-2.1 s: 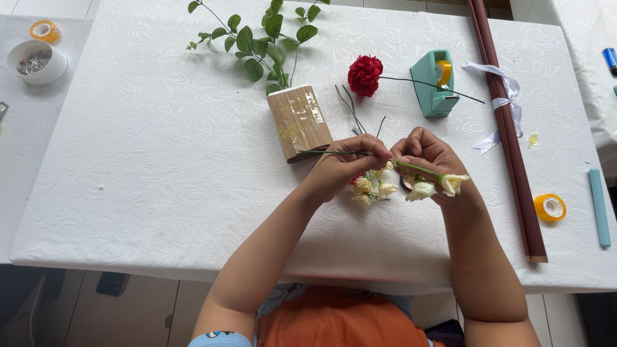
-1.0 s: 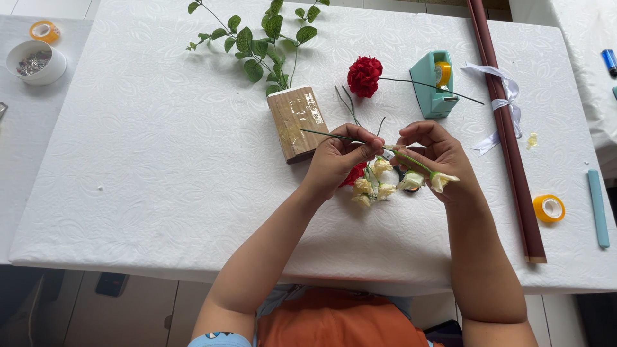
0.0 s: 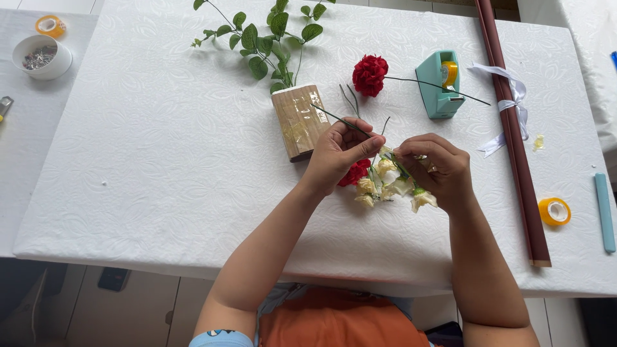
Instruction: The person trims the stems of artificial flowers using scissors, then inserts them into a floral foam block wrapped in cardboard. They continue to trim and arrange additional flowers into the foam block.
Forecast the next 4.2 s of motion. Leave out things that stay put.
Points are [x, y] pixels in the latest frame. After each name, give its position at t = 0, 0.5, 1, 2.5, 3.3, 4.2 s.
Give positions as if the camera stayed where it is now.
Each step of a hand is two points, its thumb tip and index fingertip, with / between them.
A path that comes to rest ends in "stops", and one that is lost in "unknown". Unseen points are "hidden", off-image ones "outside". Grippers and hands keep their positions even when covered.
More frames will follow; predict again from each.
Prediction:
cream rose sprig with green wire stem: [403, 175] [400, 171] [414, 161] [410, 156] [395, 179] [399, 199]
left hand: [379, 140]/[369, 130] [377, 137]/[367, 130] [382, 142]/[371, 137] [385, 146]/[383, 132] [390, 163]/[388, 132] [399, 184]/[398, 159]
right hand: [398, 155]/[398, 152] [396, 163]/[402, 153] [400, 151]/[406, 147] [408, 142]/[408, 132] [403, 149]/[400, 149] [470, 110]/[469, 109]

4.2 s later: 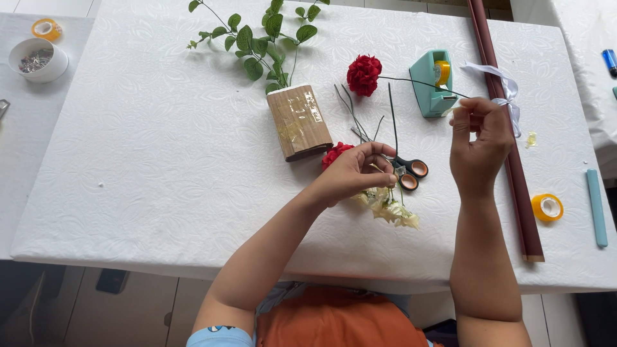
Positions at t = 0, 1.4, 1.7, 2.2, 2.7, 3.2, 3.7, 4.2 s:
cream rose sprig with green wire stem: [395, 197] [392, 172] [387, 172] [380, 177] [379, 178] [381, 174] [375, 173] [374, 177]
left hand: [395, 181]/[394, 157] [388, 161]/[384, 134] [388, 161]/[383, 136] [383, 163]/[382, 142] [384, 164]/[375, 150] [385, 156]/[372, 142] [384, 152]/[379, 137] [383, 159]/[365, 155]
right hand: [463, 108]/[463, 107] [426, 134]/[426, 123] [394, 146]/[391, 146] [392, 145]/[389, 148] [392, 141]/[390, 146] [396, 135]/[391, 139] [391, 140]/[388, 143] [389, 142]/[387, 146]

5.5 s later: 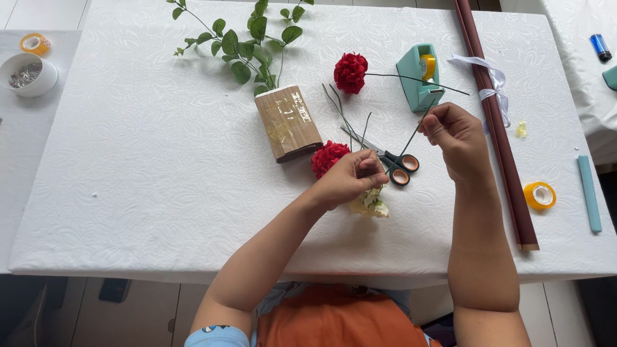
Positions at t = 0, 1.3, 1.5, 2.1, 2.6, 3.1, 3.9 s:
cream rose sprig with green wire stem: [376, 189] [374, 187] [373, 187] [374, 184] [363, 158] [344, 143] [361, 145]
left hand: [387, 178]/[364, 171] [386, 171]/[366, 168] [386, 171]/[367, 168] [383, 165]/[370, 160] [359, 135]/[357, 112] [332, 114]/[331, 104] [342, 119]/[346, 112]
right hand: [427, 117]/[424, 124] [541, 113]/[547, 123] [528, 128]/[525, 132] [521, 126]/[557, 132] [533, 104]/[534, 92] [343, 141]/[342, 125] [361, 143]/[368, 136]

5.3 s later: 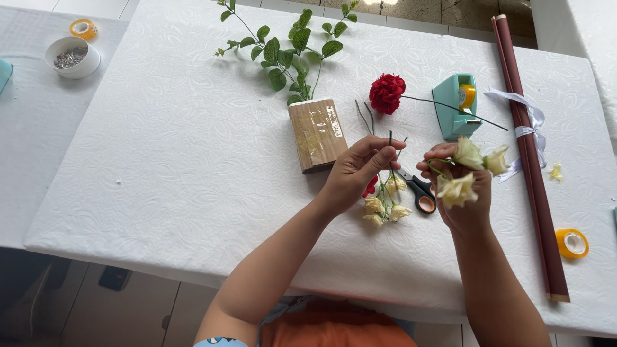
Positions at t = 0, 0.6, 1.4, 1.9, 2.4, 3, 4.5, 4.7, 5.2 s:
cream rose sprig with green wire stem: [453, 170] [457, 153] [448, 152] [446, 151] [454, 153] [452, 163] [424, 156] [430, 159] [426, 161]
left hand: [392, 149]/[403, 141] [407, 169]/[415, 159] [408, 171]/[416, 163] [409, 173]/[417, 165] [407, 173]/[417, 164] [408, 174]/[415, 168] [406, 163]/[400, 165] stops
right hand: [432, 165]/[441, 157] [438, 158]/[441, 153] [437, 159]/[432, 153] [439, 159]/[430, 155] [438, 156]/[428, 157] [426, 162]/[423, 161] [455, 176]/[468, 187] [423, 182]/[411, 182] [414, 164]/[418, 162]

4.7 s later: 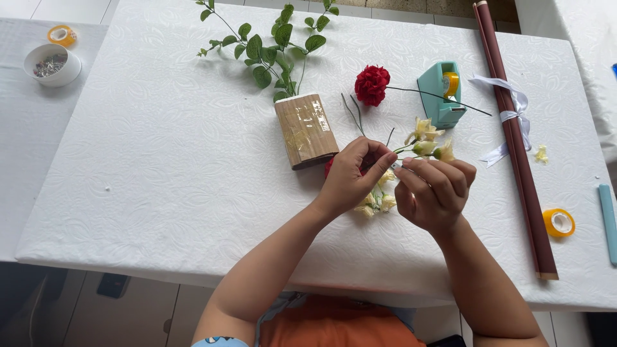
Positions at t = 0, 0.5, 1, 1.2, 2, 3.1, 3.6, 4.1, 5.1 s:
cream rose sprig with green wire stem: [415, 147] [411, 149] [410, 145] [414, 147] [418, 151] [428, 153] [430, 148] [425, 141] [415, 135]
left hand: [394, 155]/[389, 157] [389, 156]/[387, 154] [390, 158]/[389, 158] [392, 161]/[393, 158] [394, 166]/[395, 162] [392, 175]/[402, 175] [399, 178]/[407, 176] [393, 161]/[401, 150] [394, 157]/[399, 154]
right hand: [408, 171]/[397, 171] [399, 153]/[403, 151] [403, 149]/[408, 148] [408, 155]/[408, 154] [412, 160]/[409, 158] [419, 165]/[420, 168] [422, 163]/[423, 171] [457, 166]/[463, 165] [418, 146]/[412, 140]

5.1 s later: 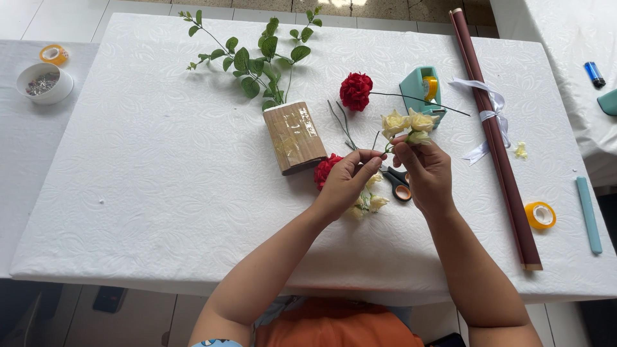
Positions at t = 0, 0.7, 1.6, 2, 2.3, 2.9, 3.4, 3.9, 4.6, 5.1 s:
cream rose sprig with green wire stem: [397, 137] [380, 126] [347, 110] [344, 105] [347, 106] [369, 116] [367, 125] [362, 129] [349, 140] [345, 140]
black and orange scissors: [394, 177] [394, 177] [387, 171] [406, 167] [418, 146] [376, 148] [377, 152] [376, 157] [362, 165] [358, 161]
left hand: [378, 158]/[383, 155] [368, 155]/[375, 150] [343, 137]/[345, 131] [338, 133]/[341, 126] [340, 134]/[343, 127] [351, 142]/[354, 136] [352, 144]/[356, 139] [354, 147]/[357, 130] [346, 140]/[343, 137] [332, 144]/[333, 148]
right hand: [400, 147]/[395, 142] [393, 154]/[385, 143] [401, 194]/[405, 177] [424, 185]/[419, 170] [419, 180]/[428, 141] [382, 169]/[385, 139] [383, 171]/[386, 151] [368, 178]/[376, 168] [354, 188]/[362, 177] [368, 179]/[373, 169]

